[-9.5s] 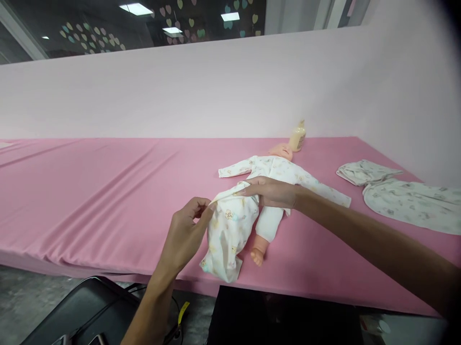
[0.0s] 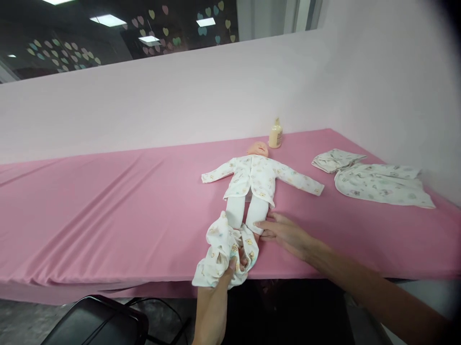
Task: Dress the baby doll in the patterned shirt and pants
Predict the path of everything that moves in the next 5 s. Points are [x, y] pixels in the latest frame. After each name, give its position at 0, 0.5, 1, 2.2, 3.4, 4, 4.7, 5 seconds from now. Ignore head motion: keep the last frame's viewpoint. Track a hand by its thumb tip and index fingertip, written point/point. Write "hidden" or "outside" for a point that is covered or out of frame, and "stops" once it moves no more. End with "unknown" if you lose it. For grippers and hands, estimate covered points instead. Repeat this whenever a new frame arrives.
white baby pants with yellow print: [225, 251] [217, 252] [240, 260] [242, 239] [243, 238] [246, 233] [247, 230] [246, 228]
left hand: [236, 256]/[228, 242] [225, 254]/[221, 240] [249, 266]/[241, 243] [261, 239]/[252, 224] [276, 249]/[272, 238] [271, 248]/[271, 236] [271, 248]/[267, 245] [267, 245]/[263, 244]

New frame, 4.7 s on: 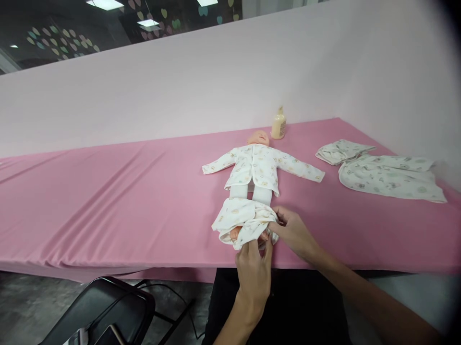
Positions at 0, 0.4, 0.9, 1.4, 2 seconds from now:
white baby pants with yellow print: [244, 221] [243, 219] [243, 218] [243, 218] [245, 211]
left hand: [268, 239]/[264, 236] [264, 236]/[260, 235] [261, 238]/[254, 228] [258, 238]/[249, 224] [259, 238]/[254, 228]
right hand: [270, 224]/[266, 221] [265, 229]/[261, 220] [264, 224]/[260, 216] [270, 224]/[274, 223] [271, 196]/[269, 194]

